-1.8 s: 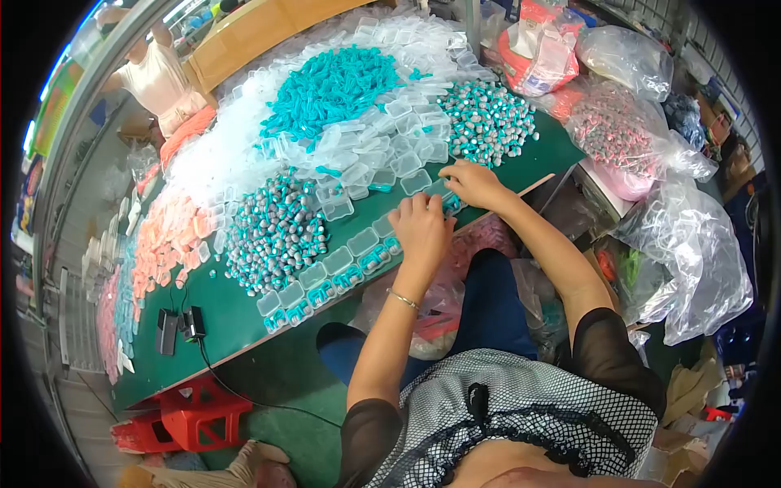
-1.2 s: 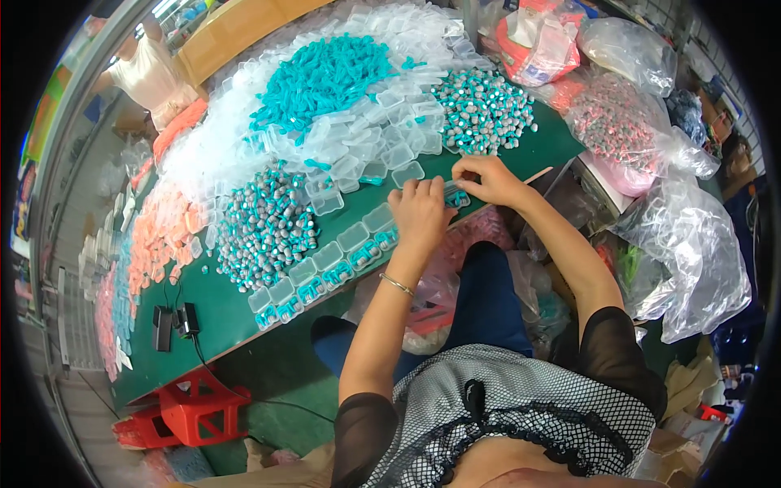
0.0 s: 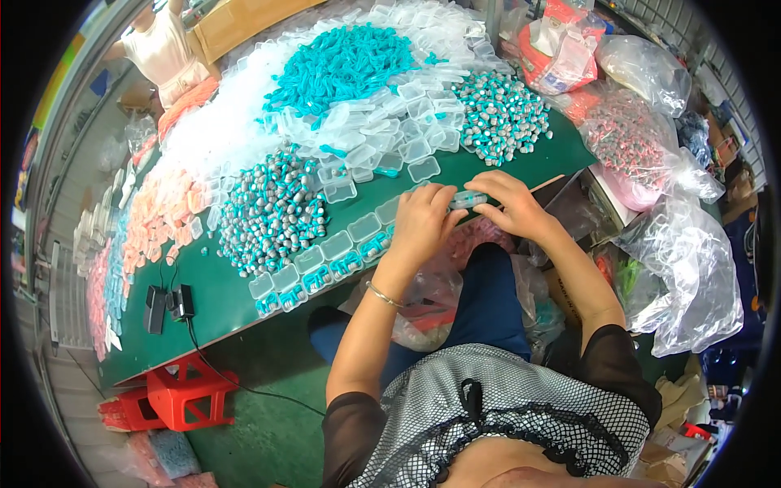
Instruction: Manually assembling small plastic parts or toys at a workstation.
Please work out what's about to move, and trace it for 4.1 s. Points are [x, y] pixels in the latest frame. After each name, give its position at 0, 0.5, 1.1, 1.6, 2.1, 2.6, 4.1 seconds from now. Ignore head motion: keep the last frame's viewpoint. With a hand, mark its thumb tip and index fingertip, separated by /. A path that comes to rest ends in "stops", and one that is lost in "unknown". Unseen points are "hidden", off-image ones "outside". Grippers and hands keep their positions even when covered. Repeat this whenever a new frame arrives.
clear box of teal parts: [466, 199] [464, 212] [470, 187] [474, 170] stops
clear box of teal parts: hidden [422, 194] [433, 201] [445, 212] [455, 211] [449, 183] [450, 183]
clear box of teal parts: [388, 216] [388, 216] hidden hidden hidden [404, 217] hidden
left hand: [461, 214]/[453, 188] [463, 224]/[452, 204] [438, 226]/[426, 203] [441, 223]/[430, 190] [447, 223]/[441, 210] [415, 243]/[398, 213] [383, 263]/[368, 238]
right hand: [477, 209]/[470, 186] [474, 218]/[468, 202] [447, 193]/[439, 182] [453, 207]/[450, 192] [459, 220]/[454, 205] [459, 193]/[451, 173] [409, 210]/[392, 200]

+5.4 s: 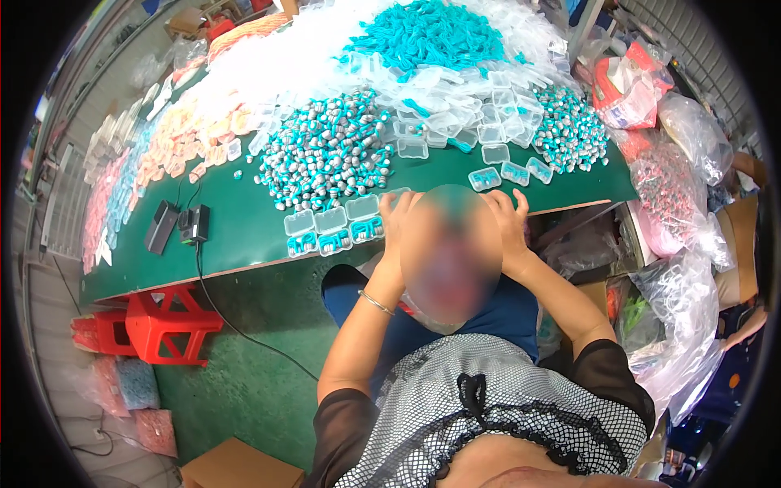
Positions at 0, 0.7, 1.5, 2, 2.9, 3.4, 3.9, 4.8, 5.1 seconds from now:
clear box of teal parts: [392, 205] hidden hidden hidden hidden [434, 188] [441, 186] stops
clear box of teal parts: [365, 218] [365, 218] [365, 218] [365, 218] [365, 218] [367, 217] [385, 211] [397, 208] [402, 207]
left hand: [441, 221]/[440, 197] [447, 219]/[440, 196] [412, 225]/[393, 178] [419, 230]/[407, 195] [418, 221]/[414, 209] [369, 246]/[358, 219] [384, 238]/[377, 208] [398, 227]/[391, 211] [398, 228]/[385, 205]
right hand: [475, 221]/[467, 203] [466, 207]/[462, 193] [425, 198]/[419, 186] [449, 224]/[437, 211] [432, 216]/[425, 202] [442, 188]/[436, 169] [390, 203]/[391, 186] [414, 227]/[405, 209] [420, 210]/[407, 201]

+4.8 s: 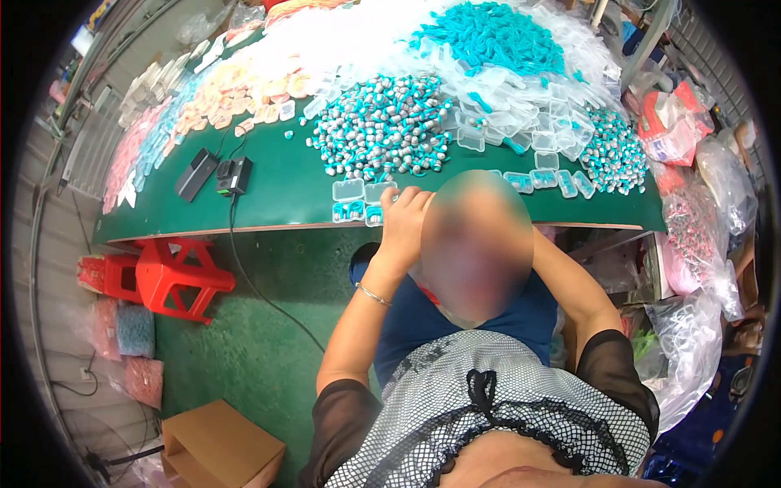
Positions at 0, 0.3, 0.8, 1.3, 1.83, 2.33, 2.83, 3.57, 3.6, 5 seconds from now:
clear box of teal parts: [445, 195] [449, 195] [464, 181] [464, 181] [464, 181] [464, 181] [464, 181] [464, 181] [464, 181] [515, 182]
clear box of teal parts: [378, 204] [378, 204] [384, 202] [401, 198] [416, 201] [430, 188] [441, 184] stops
clear box of teal parts: [348, 201] [348, 201] [346, 198] [342, 201] [342, 201] [342, 201] [347, 206] [355, 212] [354, 214] [451, 182]
left hand: [442, 214]/[439, 197] [443, 214]/[435, 189] [379, 228]/[372, 203] [397, 219]/[383, 182] [409, 212]/[401, 196] [363, 224]/[340, 196] [358, 227]/[344, 202] [371, 224]/[349, 188] [370, 224]/[350, 190] [438, 196]/[435, 169]
right hand: [457, 216]/[453, 197] [465, 201]/[456, 190] [391, 194]/[392, 183] [411, 185]/[406, 173] [420, 210]/[413, 197] [435, 198]/[429, 183] [417, 191]/[408, 184] [382, 212]/[373, 195] [381, 216]/[373, 199] [513, 196]/[512, 169]

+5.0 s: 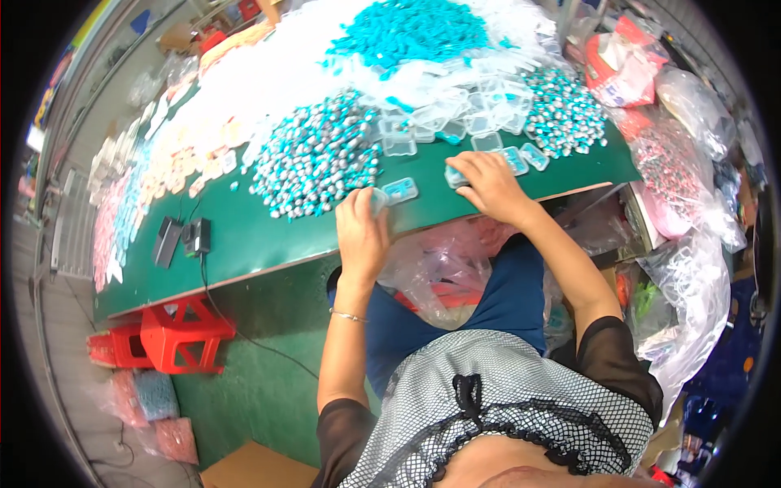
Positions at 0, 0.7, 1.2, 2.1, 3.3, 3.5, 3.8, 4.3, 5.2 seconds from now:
clear box of teal parts: [535, 156] [535, 156] [535, 156] [535, 156] [525, 176] [484, 266] hidden hidden hidden
clear box of teal parts: [515, 161] [515, 161] [515, 161] [515, 161] [518, 181] [474, 264] hidden hidden hidden
clear box of teal parts: [458, 176] [480, 156] [463, 251] hidden hidden hidden hidden hidden hidden
clear box of teal parts: [400, 190] [426, 201] hidden hidden hidden hidden hidden hidden hidden
clear box of teal parts: [378, 200] [420, 204] hidden hidden hidden hidden hidden hidden hidden
empty clear hinged box: [398, 139] [398, 139] [398, 139] [398, 139] [398, 139] [398, 139] [398, 139] [398, 152] [394, 183]
left hand: [382, 211]/[369, 187] [429, 216]/[415, 181] [444, 257]/[438, 256] [440, 248]/[445, 240] [461, 195]/[457, 176] [439, 204]/[437, 188] [396, 175]/[392, 153] [394, 170]/[393, 166] [386, 208]/[384, 196]
right hand: [461, 189]/[451, 163] [490, 169]/[472, 139] [469, 264]/[456, 233] [499, 250]/[493, 242] [513, 190]/[524, 169] [474, 277]/[472, 264] [441, 247]/[445, 246] [465, 220]/[459, 216] [420, 185]/[413, 181]

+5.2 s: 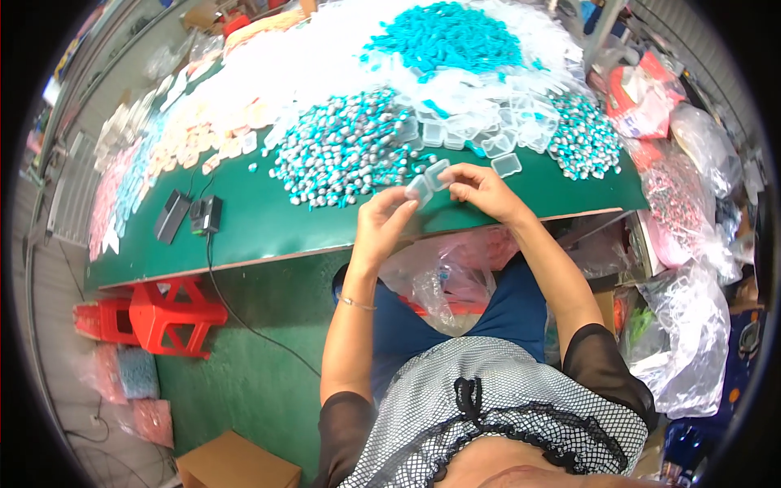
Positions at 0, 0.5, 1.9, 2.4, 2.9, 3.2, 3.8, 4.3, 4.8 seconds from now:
empty clear hinged box: [428, 182] [441, 203] [298, 224] stops
empty clear hinged box: [505, 165] [503, 176] [330, 223] stops
empty clear hinged box: hidden hidden hidden hidden hidden hidden hidden [419, 174] [400, 223]
left hand: [414, 206]/[413, 194] [438, 228]/[440, 219] [327, 252]/[317, 230] [385, 224]/[387, 214] [417, 207]/[418, 198] [431, 162]/[426, 145] [420, 96]/[420, 85] [407, 175]/[401, 168] [397, 247]/[385, 230]
right hand: [450, 188]/[442, 183] [505, 192]/[505, 186] [403, 201]/[393, 188] [445, 121]/[447, 98] [464, 123]/[463, 117] [482, 153]/[480, 148] [459, 164]/[457, 154] [458, 164]/[458, 140] [422, 236]/[415, 228]

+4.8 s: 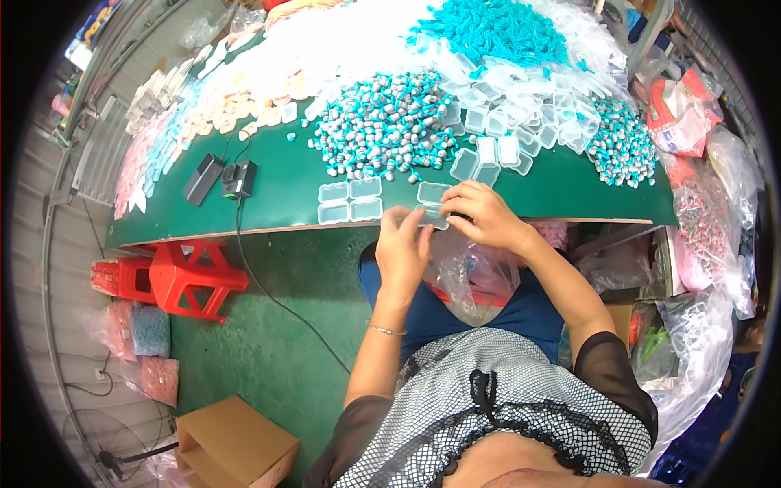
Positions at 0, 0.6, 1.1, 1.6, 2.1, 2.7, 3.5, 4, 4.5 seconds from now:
empty clear hinged box: [433, 205] [410, 202] [400, 196] [400, 187] [397, 195] stops
empty clear hinged box: [475, 170] [475, 170] [466, 177] [461, 183] [472, 195] [460, 198] [454, 195] [438, 195] [436, 192]
left hand: [428, 229]/[418, 211] [410, 230]/[409, 214] [401, 226]/[395, 206] [429, 226]/[424, 206] [466, 219]/[461, 200] [476, 225]/[480, 213] [420, 226]/[418, 209] [443, 227]/[431, 200] [431, 219]/[432, 203]
right hand: [454, 220]/[447, 212] [424, 176]/[418, 170] [480, 188]/[478, 175] [468, 211]/[468, 184] [478, 219]/[475, 199] [489, 200]/[479, 176] [477, 210]/[478, 203] [466, 198]/[462, 188] [498, 177]/[498, 153]

